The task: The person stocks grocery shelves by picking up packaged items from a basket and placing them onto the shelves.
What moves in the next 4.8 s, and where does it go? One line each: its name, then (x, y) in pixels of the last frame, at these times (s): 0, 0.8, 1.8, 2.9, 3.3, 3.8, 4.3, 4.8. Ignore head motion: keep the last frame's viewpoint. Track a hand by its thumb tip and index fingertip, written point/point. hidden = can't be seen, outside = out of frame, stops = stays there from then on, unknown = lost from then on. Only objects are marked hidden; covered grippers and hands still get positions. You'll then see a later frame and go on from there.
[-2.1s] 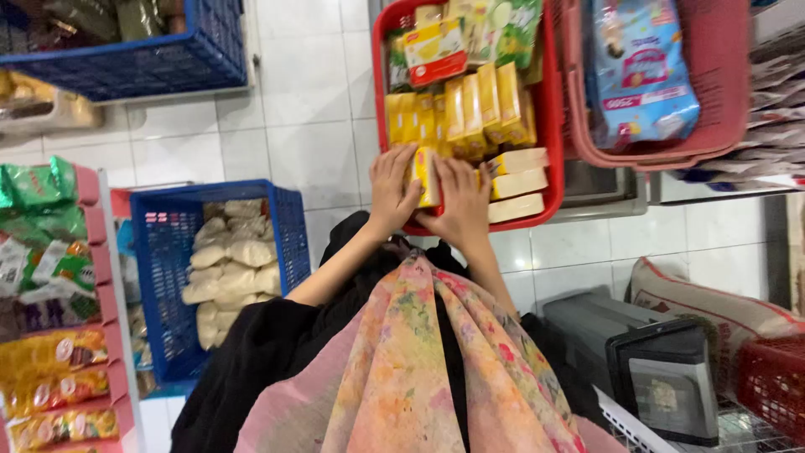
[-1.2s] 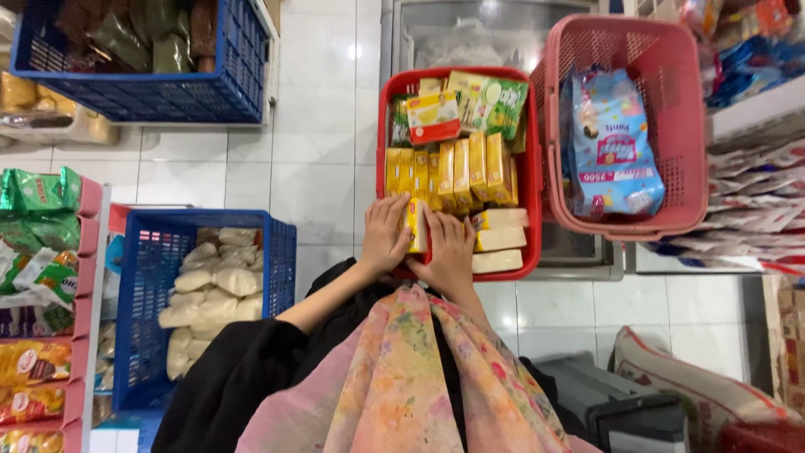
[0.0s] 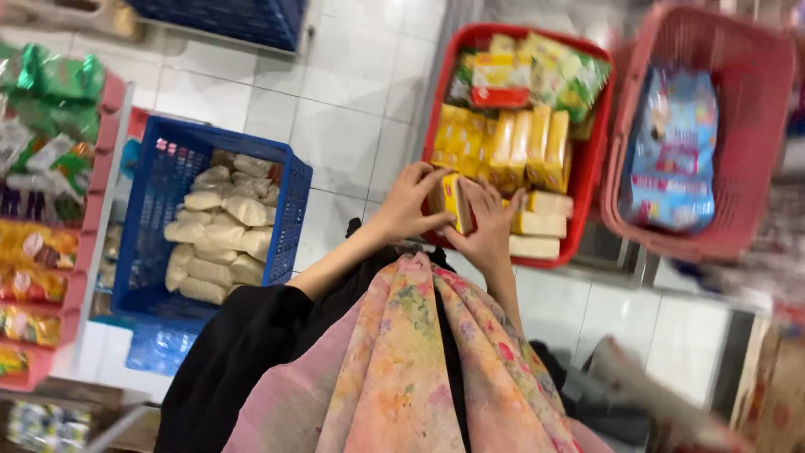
yellow and red small box: (454, 203) outside outside outside outside outside outside hidden
left hand: (450, 218)/(448, 170) outside/(263, 426) outside outside outside outside outside outside
right hand: (441, 226)/(462, 183) outside outside outside outside outside outside outside

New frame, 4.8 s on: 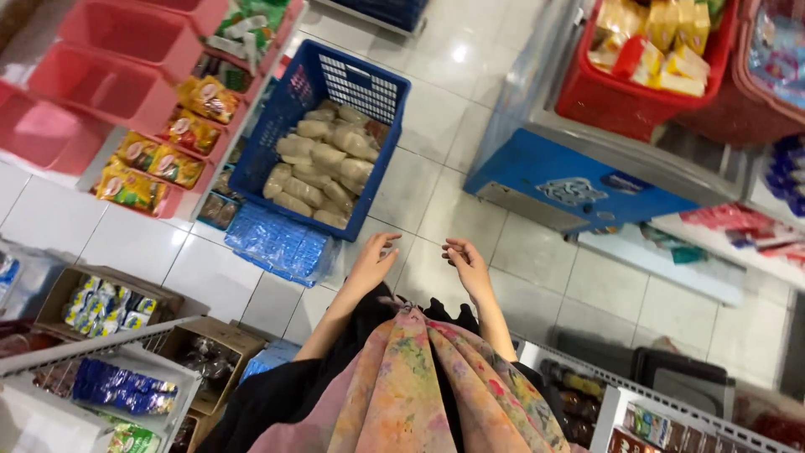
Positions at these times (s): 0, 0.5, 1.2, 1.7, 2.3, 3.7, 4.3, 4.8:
yellow and red small box: (636, 59) (636, 59) (636, 59) (641, 51) (650, 25) (268, 405) (127, 416) outside
left hand: (396, 251)/(399, 236) (488, 183)/(494, 169) (554, 64)/(562, 51) (645, 43)/(635, 18) (652, 15)/outside (252, 425)/(241, 415) (126, 435)/(122, 434) outside
right hand: (451, 251)/(448, 242) (517, 196)/(522, 187) (595, 87)/(604, 76) (634, 52)/(679, 28) (654, 25)/outside (267, 413)/(211, 409) (129, 407)/(110, 402) (6, 405)/outside

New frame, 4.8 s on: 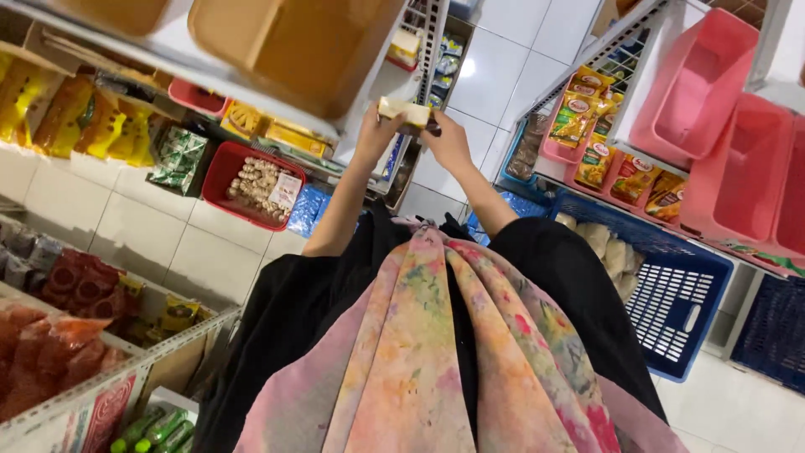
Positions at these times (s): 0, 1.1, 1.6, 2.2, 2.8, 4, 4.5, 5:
yellow and red small box: (405, 115) (399, 57) stops
left hand: (402, 116)/(391, 103) (390, 63)/(383, 62) (526, 237)/(534, 226) outside outside outside outside outside
right hand: (423, 132)/(427, 110) (433, 142)/(443, 120) (547, 324)/(553, 312) outside outside outside outside outside

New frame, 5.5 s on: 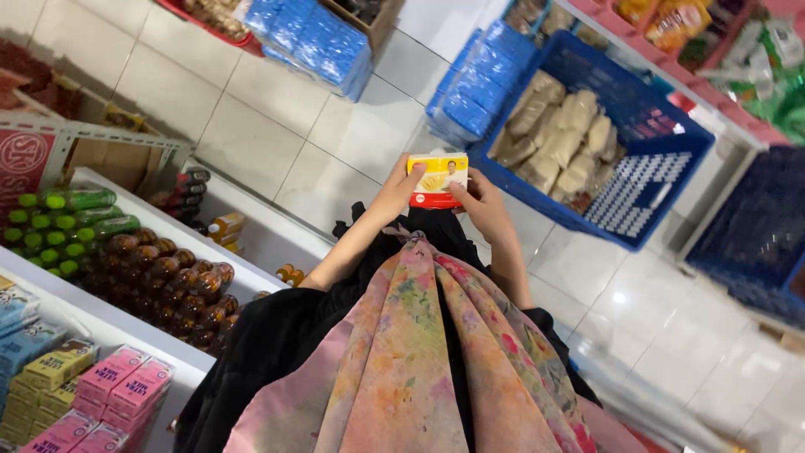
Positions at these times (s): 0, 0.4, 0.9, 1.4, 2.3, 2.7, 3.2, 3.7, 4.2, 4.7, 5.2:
yellow and red small box: (436, 180) (394, 18) outside outside outside stops
left hand: (422, 166)/(426, 163) (394, 42)/(381, 28) outside outside outside (457, 87)/(479, 83) (522, 289)/(546, 290) (554, 402)/(573, 408) outside outside outside
right hand: (454, 186)/(452, 172) (412, 45)/(413, 26) outside outside outside (504, 113)/(520, 109) (535, 365)/(547, 365) outside outside outside outside

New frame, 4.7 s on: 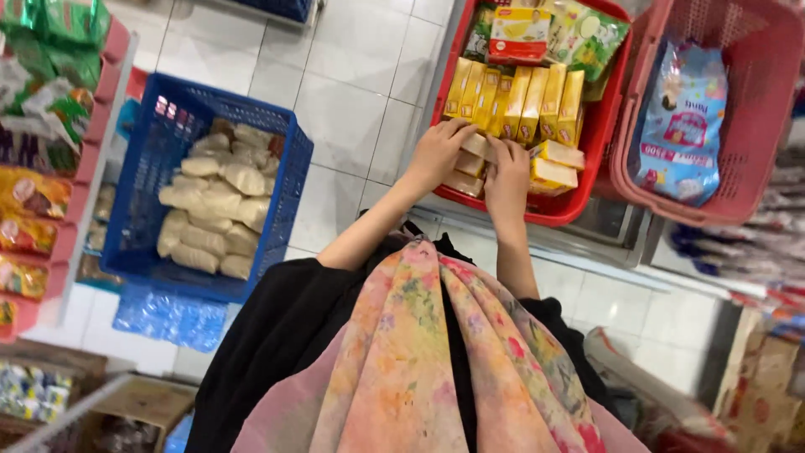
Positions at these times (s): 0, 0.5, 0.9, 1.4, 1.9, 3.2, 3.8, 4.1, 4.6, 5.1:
yellow and red small box: (474, 145) (441, 178) (356, 277) outside outside outside outside outside outside hidden
left hand: (458, 147)/(472, 127) (425, 190)/(417, 160) (353, 284)/(360, 251) outside/(195, 433) outside outside outside outside outside outside/(284, 452)
right hand: (494, 165)/(491, 140) (464, 181)/(478, 157) (358, 270)/(353, 242) outside outside outside outside outside outside (338, 432)/(339, 421)

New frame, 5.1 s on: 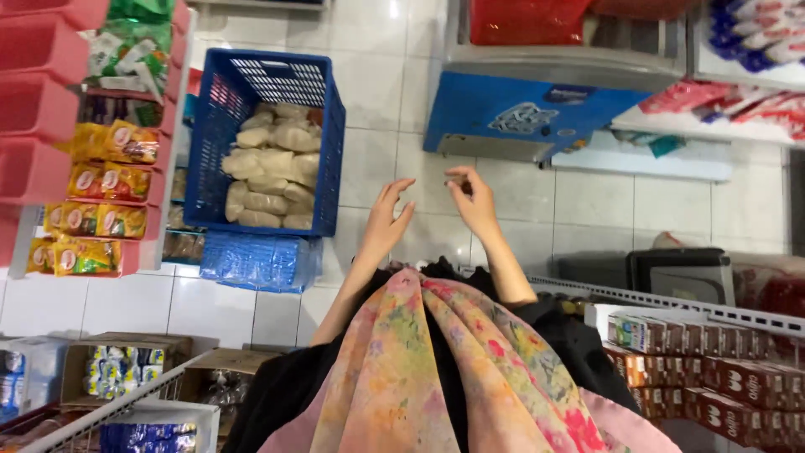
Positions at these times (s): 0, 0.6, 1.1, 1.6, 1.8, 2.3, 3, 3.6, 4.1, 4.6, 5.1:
yellow and red small box: hidden outside outside outside outside (430, 33) (308, 347) outside outside outside outside
left hand: (410, 206)/(411, 182) (480, 99)/(484, 81) outside outside outside (429, 56)/(420, 54) (312, 338)/(305, 333) (305, 448)/(301, 446) outside outside outside
right hand: (449, 188)/(448, 177) (513, 120)/(513, 110) outside outside outside (434, 12)/(420, 9) (300, 334)/(266, 343) (294, 428)/(284, 432) outside outside outside

